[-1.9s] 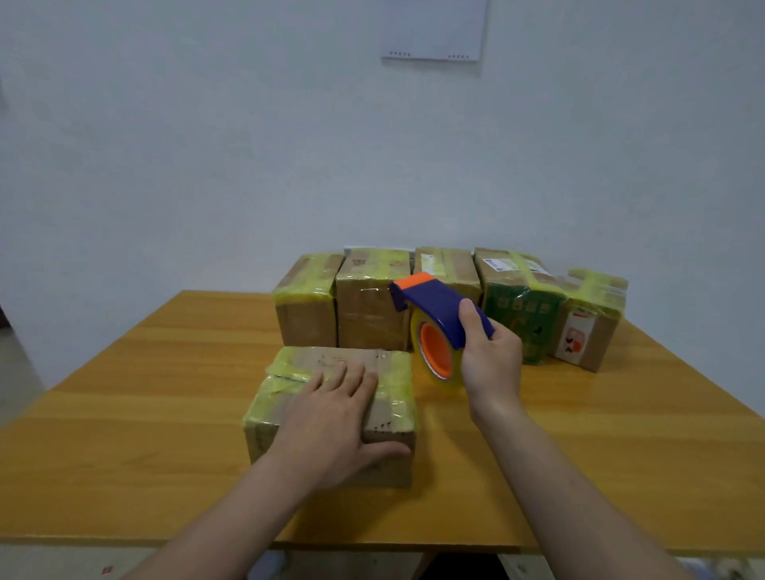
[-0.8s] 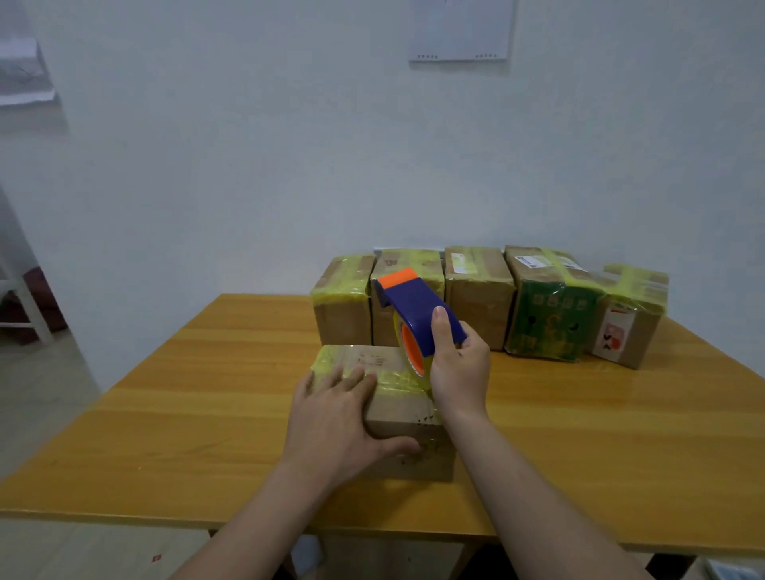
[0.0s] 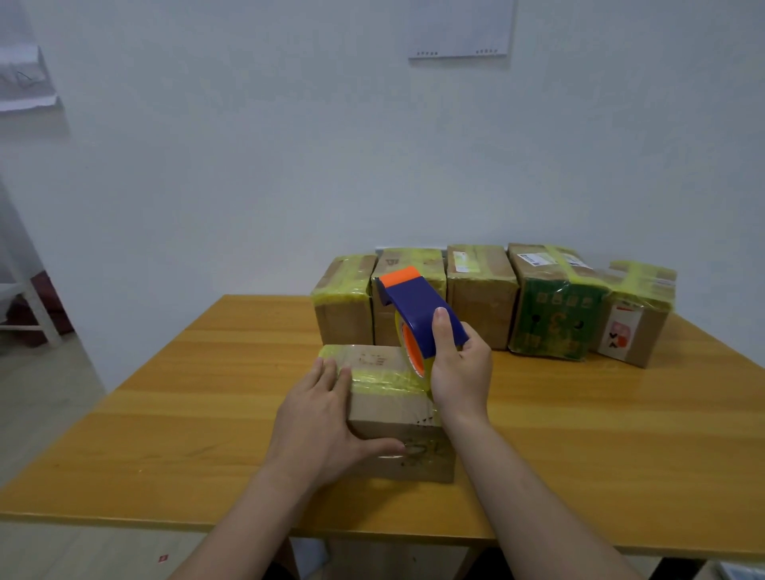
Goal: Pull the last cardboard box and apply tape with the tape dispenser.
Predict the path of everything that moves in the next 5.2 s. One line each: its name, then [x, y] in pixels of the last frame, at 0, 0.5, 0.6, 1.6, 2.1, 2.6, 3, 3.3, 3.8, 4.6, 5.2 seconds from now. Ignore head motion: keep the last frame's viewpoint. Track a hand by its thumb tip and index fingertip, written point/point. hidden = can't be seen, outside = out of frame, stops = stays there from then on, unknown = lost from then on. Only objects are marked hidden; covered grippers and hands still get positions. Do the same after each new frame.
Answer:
small cardboard box with yellow tape: [382, 410] [384, 408] [383, 408] [397, 405] [426, 406] [454, 403] stops
blue and orange tape dispenser: [422, 318] [422, 318] [422, 320] [461, 326] [497, 323] [508, 340] [507, 336] [509, 334] [496, 333] [495, 345] [544, 372]
left hand: [411, 442]/[348, 353] [409, 442]/[350, 358] [408, 443]/[340, 352] [360, 355]/[362, 336] [450, 452]/[445, 376] [418, 430]/[452, 375] [443, 427]/[442, 368] [404, 325]/[415, 335] [414, 317]/[441, 321] [406, 354]/[415, 354] [407, 389]/[405, 392]
right hand: [441, 311]/[430, 322] [444, 311]/[431, 318] [444, 312]/[433, 319] [486, 303]/[469, 318] [521, 285]/[507, 303] [530, 299]/[508, 314] [522, 295]/[511, 318] [525, 295]/[516, 320] [518, 297]/[499, 314] [506, 302]/[499, 331] [538, 320]/[546, 351]

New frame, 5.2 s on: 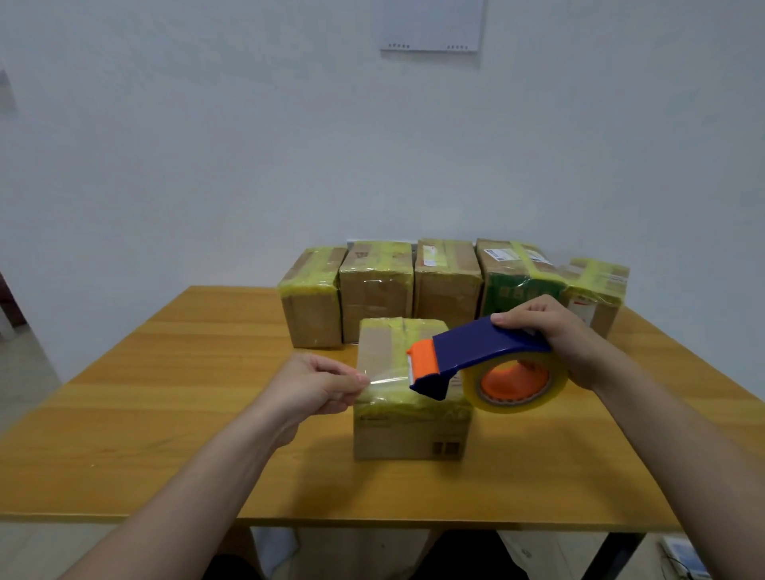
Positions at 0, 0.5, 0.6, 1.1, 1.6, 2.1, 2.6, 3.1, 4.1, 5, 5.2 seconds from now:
small cardboard box with yellow tape: [409, 392] [409, 392] [409, 392] [409, 392] [408, 393] [409, 393] [413, 391] [413, 393] [414, 394] [346, 397] [346, 398]
blue and orange tape dispenser: [494, 362] [486, 363] [485, 363] [481, 364] [483, 369] [490, 376] [524, 378] [534, 383] [548, 389] [476, 388] [479, 390]
left hand: [367, 380]/[365, 383] [369, 389]/[365, 390] [371, 389]/[365, 391] [368, 393]/[341, 378] [397, 359]/[405, 340] [397, 368]/[401, 342] [397, 362]/[407, 338] [433, 371]/[441, 347] [427, 373]/[438, 348] [394, 368]/[393, 339] [393, 369]/[394, 339]
right hand: [490, 313]/[497, 342] [467, 323]/[469, 340] [456, 324]/[468, 338] [451, 327]/[466, 344] [455, 325]/[466, 347] [467, 327]/[480, 357] [500, 330]/[512, 358] [515, 336]/[522, 361] [538, 344]/[540, 369] [465, 347]/[477, 373] [476, 350]/[486, 380]

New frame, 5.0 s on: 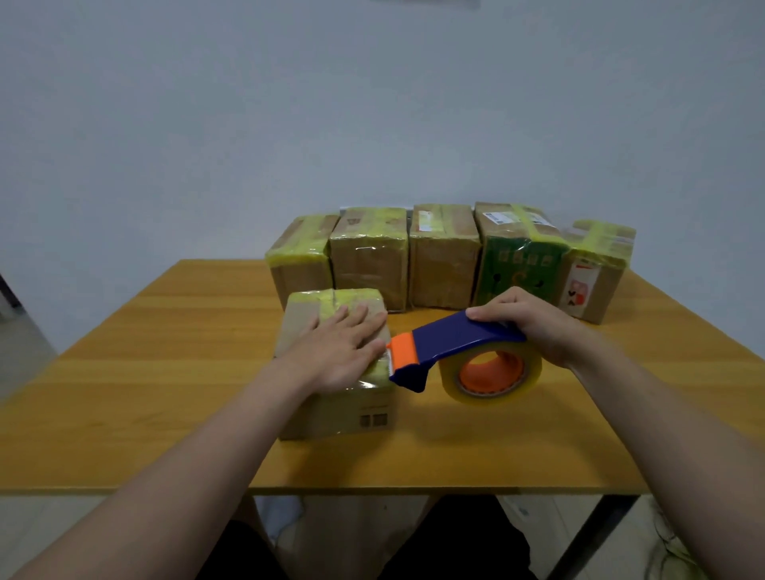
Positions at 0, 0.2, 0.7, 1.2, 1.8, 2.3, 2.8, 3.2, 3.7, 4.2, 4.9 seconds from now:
blue and orange tape dispenser: [472, 354] [475, 356] [487, 339] [504, 344] [456, 342] [449, 340] [455, 327] [477, 309] [433, 292] [350, 292] [353, 295]
left hand: [387, 336]/[387, 307] [386, 337]/[387, 306] [385, 336]/[387, 307] [385, 335]/[387, 308] [385, 336]/[387, 307] [386, 336]/[387, 307] [398, 340]/[386, 308] [416, 364]/[385, 309] [350, 368]/[340, 319] [333, 389]/[336, 337] [308, 373]/[321, 344]
right hand: [461, 311]/[473, 339] [472, 314]/[483, 346] [465, 292]/[488, 320] [490, 302]/[503, 328] [411, 307]/[447, 308] [398, 302]/[432, 302] [411, 295]/[446, 294] [446, 269]/[485, 285] [449, 249]/[446, 287] [382, 259]/[364, 284] [387, 274]/[367, 297]

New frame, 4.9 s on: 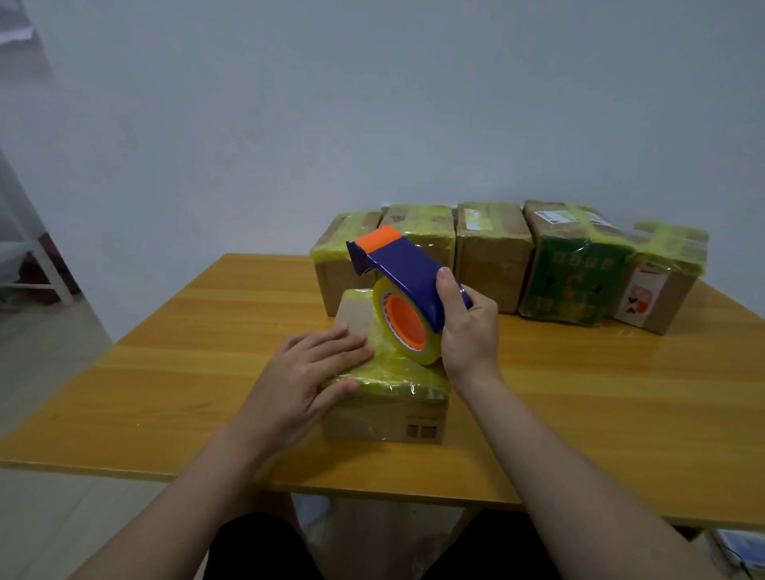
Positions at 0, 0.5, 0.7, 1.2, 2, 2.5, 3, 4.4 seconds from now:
small cardboard box with yellow tape: [385, 371] [387, 368] [387, 368] [379, 364] [384, 355] [383, 343] [403, 358] [417, 364]
blue and orange tape dispenser: [406, 294] [410, 294] [411, 293] [427, 287] [486, 277] [495, 282] [520, 299] [488, 314]
left hand: [358, 372]/[369, 343] [408, 392]/[404, 376] [413, 390]/[397, 382] [441, 382]/[427, 372] [468, 380]/[442, 362] [400, 377]/[419, 320] [401, 355]/[420, 352] [392, 282]/[408, 300]
right hand: [443, 273]/[421, 296] [451, 278]/[425, 304] [450, 279]/[424, 292] [471, 280]/[440, 283] [526, 268]/[500, 270] [538, 255]/[511, 273] [563, 262]/[536, 272] [532, 276]/[497, 302]

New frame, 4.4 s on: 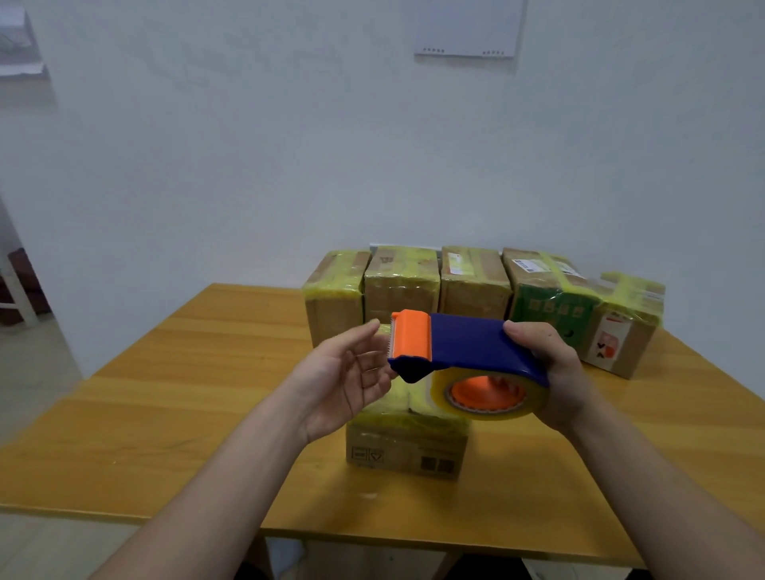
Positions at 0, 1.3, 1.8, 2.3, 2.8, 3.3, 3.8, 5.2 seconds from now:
blue and orange tape dispenser: [473, 364] [494, 390] [487, 392] [480, 394] [482, 396] [532, 406] [531, 407] [534, 420]
left hand: [385, 328]/[398, 345] [367, 388]/[361, 395] [368, 394]/[360, 400] [368, 400]/[335, 371] [393, 371]/[397, 345] [391, 371]/[396, 346] [430, 385]/[424, 349] [454, 391]/[423, 353]
right hand: [512, 333]/[481, 351] [494, 342]/[492, 375] [472, 349]/[466, 371] [460, 349]/[458, 374] [464, 349]/[462, 375] [509, 357]/[520, 388] [508, 356]/[516, 386] [490, 396]/[520, 395]

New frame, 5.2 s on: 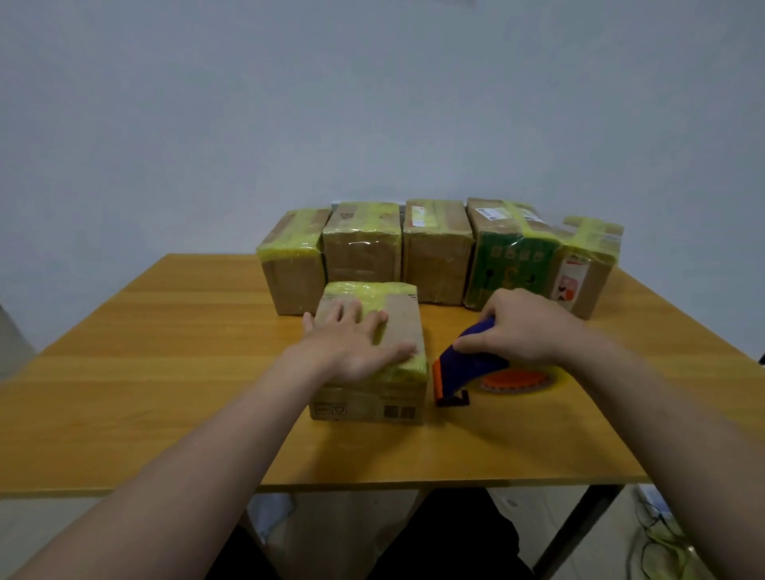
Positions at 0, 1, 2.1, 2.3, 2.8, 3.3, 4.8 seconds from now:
small cardboard box with yellow tape: [369, 354] [369, 376] [362, 380] [363, 380] [367, 379] [372, 373] [306, 363]
blue and orange tape dispenser: [490, 361] [375, 275] [378, 282] [380, 281] stops
left hand: [413, 340]/[385, 307] [376, 358]/[374, 328] [331, 386]/[329, 365] [346, 387]/[349, 365] [361, 387]/[363, 369] [395, 400]/[400, 376] [348, 400]/[287, 344]
right hand: [447, 342]/[478, 338] [408, 246]/[388, 264] [409, 256]/[390, 272] [411, 257]/[392, 271] [411, 257]/[391, 272] [414, 257]/[392, 273] [423, 259]/[396, 261]

